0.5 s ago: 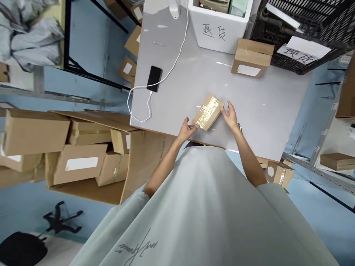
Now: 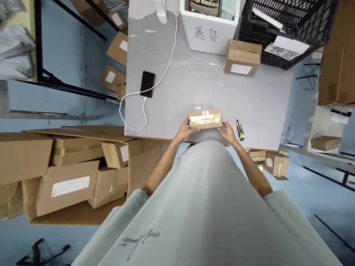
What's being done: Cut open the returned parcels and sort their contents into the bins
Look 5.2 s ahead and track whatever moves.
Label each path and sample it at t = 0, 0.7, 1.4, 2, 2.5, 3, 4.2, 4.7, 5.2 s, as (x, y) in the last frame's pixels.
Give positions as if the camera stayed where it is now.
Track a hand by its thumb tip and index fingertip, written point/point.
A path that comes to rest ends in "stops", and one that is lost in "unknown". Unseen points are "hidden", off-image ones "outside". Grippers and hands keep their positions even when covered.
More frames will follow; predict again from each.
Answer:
small taped cardboard parcel: (205, 120) (205, 129) (205, 123) (206, 123) (206, 125) hidden (205, 125) stops
left hand: (199, 130)/(194, 116) (192, 124)/(193, 123) (193, 137)/(193, 127) (192, 124)/(191, 121) (190, 125)/(192, 124) unknown
right hand: (217, 127)/(219, 121) (217, 128)/(219, 127) (214, 135)/(216, 127) unknown

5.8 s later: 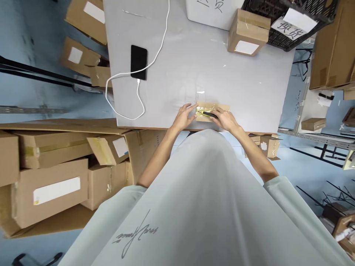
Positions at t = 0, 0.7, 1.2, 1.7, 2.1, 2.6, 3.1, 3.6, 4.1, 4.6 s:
yellow and black utility knife: (210, 114) (208, 112) (214, 112) (240, 116) (252, 117) (241, 120) (244, 121) (243, 122) (242, 121) (241, 128)
left hand: (198, 116)/(197, 105) (198, 117)/(198, 104) (197, 116)/(196, 104) (198, 117)/(196, 105) (202, 118)/(203, 108) (213, 122)/(217, 115) (213, 123)/(216, 116) (217, 125)/(217, 118) stops
right hand: (211, 117)/(209, 113) (210, 115)/(208, 110) (217, 114)/(214, 113) (238, 120)/(235, 119) (250, 121)/(247, 119) (236, 123)/(232, 122) (239, 123)/(233, 124) (239, 123)/(232, 125) (237, 121)/(230, 124) (237, 131)/(231, 133)

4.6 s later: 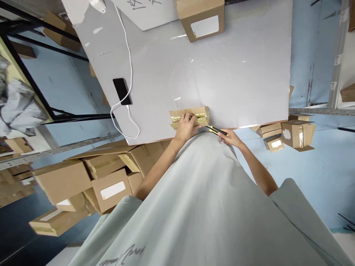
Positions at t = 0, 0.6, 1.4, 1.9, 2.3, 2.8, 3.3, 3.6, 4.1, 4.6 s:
small taped cardboard parcel: (190, 118) (182, 108) (183, 96) (183, 99) (183, 97) (183, 98) (182, 96) (182, 99) (183, 100) (184, 103)
yellow and black utility knife: (216, 131) (218, 116) (216, 113) (208, 104) (207, 106) (209, 101) (211, 112) (232, 106) (217, 101) (222, 111)
left hand: (199, 126)/(198, 120) (179, 108)/(175, 110) (189, 103)/(193, 88) (182, 90)/(187, 92) (183, 88)/(186, 91) (190, 93)/(186, 86) (189, 90)/(189, 81) (175, 88)/(163, 72) (172, 100)/(163, 89) unknown
right hand: (216, 133)/(215, 135) (218, 118)/(219, 120) (215, 113)/(215, 116) (206, 105)/(206, 110) (205, 108)/(205, 112) (207, 104)/(209, 107) (212, 115)/(216, 118) (231, 108)/(231, 109) (212, 102)/(214, 96) (200, 111)/(198, 102)

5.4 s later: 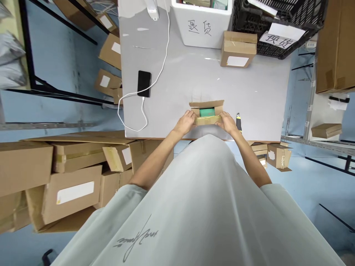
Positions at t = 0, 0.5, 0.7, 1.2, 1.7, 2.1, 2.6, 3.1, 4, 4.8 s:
small taped cardboard parcel: (207, 113) (207, 116) (207, 114) (207, 109) (206, 112) (208, 115) (208, 111) (208, 110) (217, 122) (252, 113)
green product box with pink bottle picture: (207, 112) (207, 112) (207, 112) (207, 112) (207, 112) (207, 112) (207, 112) (205, 113) (214, 121) (259, 128)
left hand: (194, 125)/(197, 120) (202, 123)/(197, 120) (205, 118)/(197, 104) (197, 109)/(190, 97) (196, 115)/(192, 105) (203, 129)/(195, 103) (199, 126)/(196, 101) (197, 126)/(196, 101) (202, 114)/(196, 107) (240, 97)/(234, 100)
right hand: (216, 123)/(216, 117) (214, 122)/(215, 122) (216, 119)/(217, 116) (220, 112)/(222, 105) (218, 116)/(221, 112) (216, 125)/(221, 111) (211, 120)/(213, 110) (210, 117)/(208, 110) (219, 127)/(218, 117) (249, 135)/(260, 133)

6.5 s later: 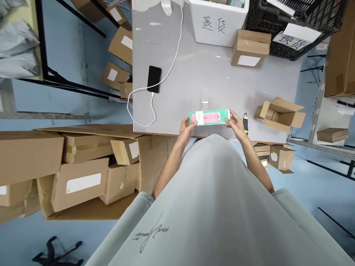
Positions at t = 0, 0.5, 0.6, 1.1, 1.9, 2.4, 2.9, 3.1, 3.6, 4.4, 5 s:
green product box with pink bottle picture: (210, 117) (212, 119) (212, 118) (220, 118) (222, 116) (217, 115) (218, 115) (218, 115) (222, 115) (213, 117) (209, 115)
left hand: (197, 119)/(192, 112) (208, 131)/(203, 117) (210, 131)/(204, 118) (208, 122)/(216, 124) (215, 128)/(213, 118) (204, 124)/(211, 124) (210, 126)/(210, 115) (206, 125)/(209, 121) (209, 124)/(210, 117) (210, 133)/(207, 118) (196, 126)/(197, 112)
right hand: (224, 118)/(225, 109) (229, 113)/(227, 104) (229, 112)/(225, 103) (236, 108)/(226, 104) (231, 106)/(231, 99) (226, 107)/(224, 94) (225, 109)/(228, 96) (232, 107)/(230, 95) (231, 109)/(233, 96) (223, 115)/(224, 105) (219, 115)/(222, 112)

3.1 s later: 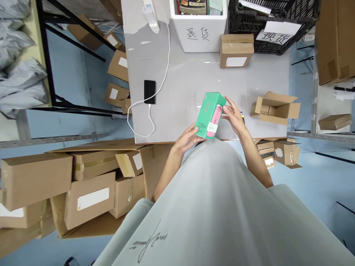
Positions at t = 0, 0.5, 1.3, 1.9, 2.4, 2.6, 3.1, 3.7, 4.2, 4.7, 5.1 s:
green product box with pink bottle picture: (210, 115) (214, 115) (207, 118) (202, 118) (202, 120) (202, 121) (202, 119) (200, 120) (199, 123) stops
cream bottle with loop strap: hidden hidden hidden hidden hidden hidden hidden (208, 118) (208, 120) (214, 123) (216, 118)
left hand: (199, 127)/(204, 122) (202, 126)/(204, 119) (206, 134)/(202, 121) (193, 130)/(192, 116) (192, 133)/(192, 120) (196, 134)/(192, 122) (202, 132)/(194, 120) (200, 133)/(193, 121) (198, 135)/(193, 122) (191, 137)/(193, 123) (190, 137)/(192, 123)
right hand: (221, 106)/(220, 95) (221, 108)/(223, 95) (214, 115)/(215, 105) (211, 116)/(215, 112) (218, 116)/(217, 110) (226, 108)/(225, 100) (218, 114)/(212, 111) (217, 117)/(217, 123) (210, 124)/(208, 117) (213, 128)/(213, 122) (217, 119)/(224, 114)

